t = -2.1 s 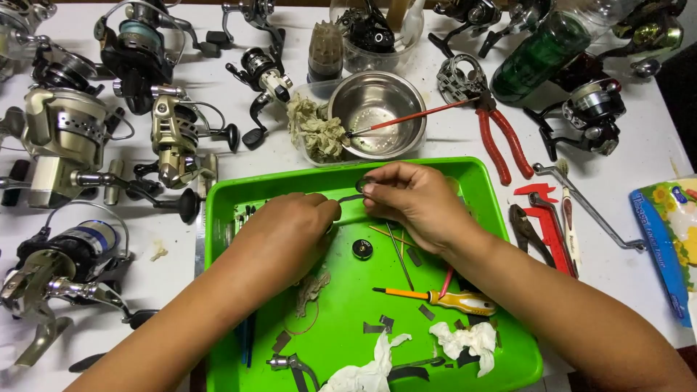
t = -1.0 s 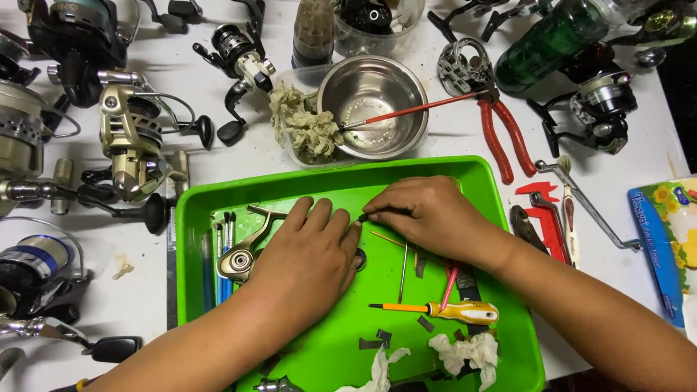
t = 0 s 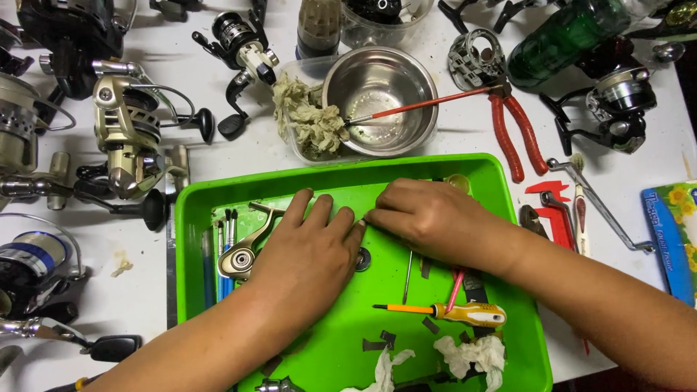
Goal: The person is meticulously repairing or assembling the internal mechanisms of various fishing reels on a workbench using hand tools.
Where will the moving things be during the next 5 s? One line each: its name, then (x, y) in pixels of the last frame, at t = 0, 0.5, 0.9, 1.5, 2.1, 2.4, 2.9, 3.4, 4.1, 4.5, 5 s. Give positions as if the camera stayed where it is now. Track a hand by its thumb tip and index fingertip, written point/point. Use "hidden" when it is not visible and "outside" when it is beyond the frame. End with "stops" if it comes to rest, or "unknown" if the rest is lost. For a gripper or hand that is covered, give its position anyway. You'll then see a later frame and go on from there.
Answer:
left hand: (356, 248)/(357, 226) (356, 251)/(359, 224) (351, 248)/(358, 222) (352, 249)/(360, 222) (354, 251)/(362, 222) (354, 248)/(352, 231) (355, 249)/(357, 226) (350, 249)/(350, 233) (353, 249)/(362, 222) (350, 249)/(363, 221) (395, 240)/(391, 209)
right hand: (380, 216)/(375, 213) (388, 219)/(397, 215) (382, 224)/(387, 215) (376, 220)/(369, 213) (387, 214)/(382, 210) (384, 220)/(386, 224) (377, 221)/(377, 219) (374, 218)/(387, 226) (388, 225)/(388, 231) (398, 210)/(404, 209) (422, 195)/(413, 180)

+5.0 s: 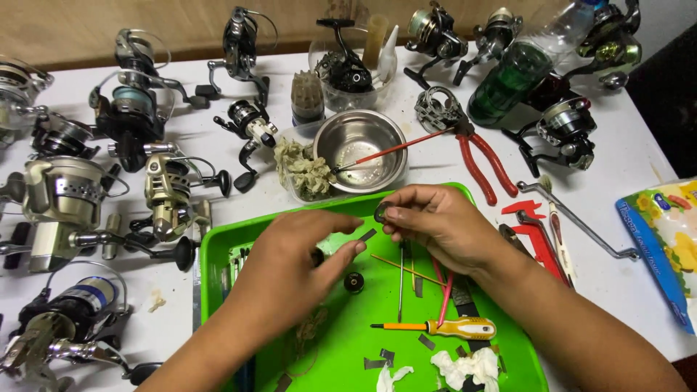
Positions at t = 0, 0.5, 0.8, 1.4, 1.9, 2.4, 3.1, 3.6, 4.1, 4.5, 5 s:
small dark ring washer: (382, 212) (377, 214) (380, 212) (377, 219) (375, 226) (382, 224) (376, 223) (374, 228) (362, 239) stops
left hand: (362, 250)/(358, 226) (367, 218)/(371, 206) (372, 230)/(375, 209) (377, 233)/(379, 217) (379, 240)/(373, 226) (381, 251)/(380, 224) (371, 232)/(372, 225) (360, 275)/(354, 257) (365, 292)/(353, 255) (372, 289)/(352, 256) (366, 288)/(351, 256)
right hand: (391, 217)/(384, 207) (384, 217)/(378, 207) (387, 211)/(379, 203) (383, 221)/(371, 209) (378, 230)/(368, 211) (385, 226)/(383, 213) (386, 223)/(384, 208) (381, 230)/(376, 222) (368, 239)/(361, 236) (365, 247)/(356, 239) (368, 246)/(376, 246)

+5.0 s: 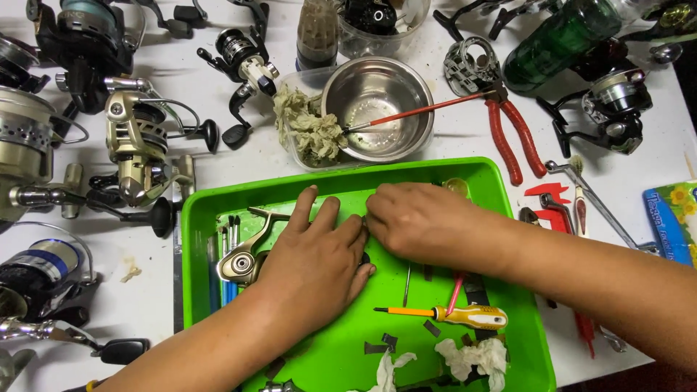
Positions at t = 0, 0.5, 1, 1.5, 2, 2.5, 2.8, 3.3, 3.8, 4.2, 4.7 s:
small dark ring washer: (370, 216) (374, 212) (372, 214) (370, 216) (368, 217) (386, 212) (398, 208) (419, 202) (423, 205) hidden hidden
right hand: (379, 223)/(388, 223) (378, 211)/(373, 208) (386, 224)/(389, 221) (381, 216)/(375, 212) (380, 223)/(375, 217) (373, 225)/(388, 223) (386, 221)/(393, 224) (428, 204)/(423, 197) (436, 208)/(430, 201) (391, 212)/(382, 208) (375, 218)/(367, 212)

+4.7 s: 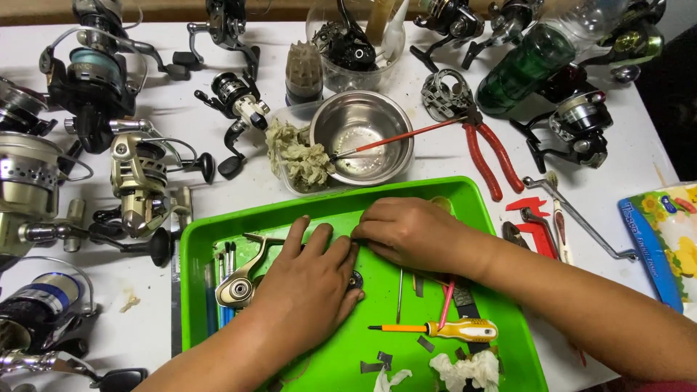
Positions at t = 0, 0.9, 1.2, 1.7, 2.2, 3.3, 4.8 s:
small dark ring washer: hidden hidden hidden (399, 209) (429, 223) hidden (381, 215)
right hand: (362, 238)/(355, 233) (363, 237)/(370, 230) (359, 236)/(373, 238) (408, 208)/(402, 203) (441, 220)/(436, 209) (373, 235)/(373, 238) (389, 211)/(387, 209)

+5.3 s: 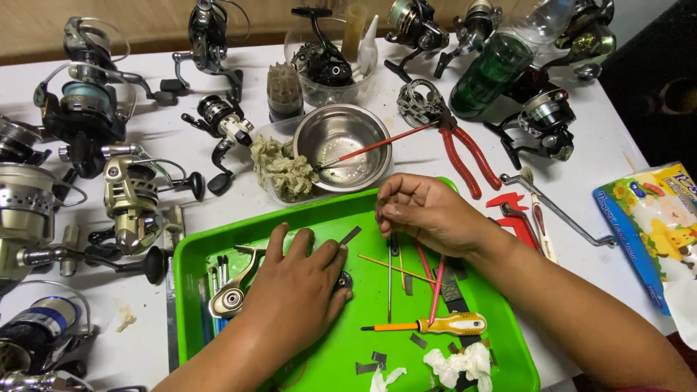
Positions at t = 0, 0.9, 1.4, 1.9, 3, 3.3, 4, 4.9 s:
small dark ring washer: (381, 216) (344, 242) (369, 229) hidden (380, 191) (382, 196) (379, 210) (372, 212)
left hand: (351, 293)/(343, 247) (349, 292)/(340, 248) (348, 292)/(341, 247) (348, 292)/(341, 246) (345, 281)/(344, 262) (375, 243)/(363, 200) (372, 216)/(376, 217) (359, 224)/(367, 224)
right hand: (387, 214)/(381, 201) (354, 238)/(346, 238) (363, 237)/(364, 233) (355, 240)/(355, 238) (390, 195)/(382, 181) (391, 201)/(386, 184) (387, 220)/(384, 214) (381, 215)/(381, 206)

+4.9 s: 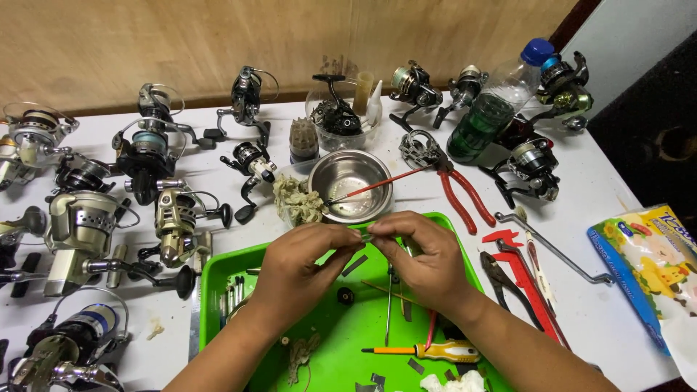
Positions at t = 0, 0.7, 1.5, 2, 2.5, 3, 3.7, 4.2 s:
left hand: (356, 244)/(361, 242) (347, 242)/(352, 238) (356, 313)/(344, 274) (353, 309)/(345, 275) (351, 309)/(343, 276) (345, 309)/(341, 283) stops
right hand: (374, 238)/(374, 229) (374, 228)/(372, 220) (357, 268)/(351, 263) (371, 267)/(374, 262) (371, 264)/(367, 262) (355, 270)/(354, 275) (351, 271)/(355, 277) (356, 269)/(363, 274)

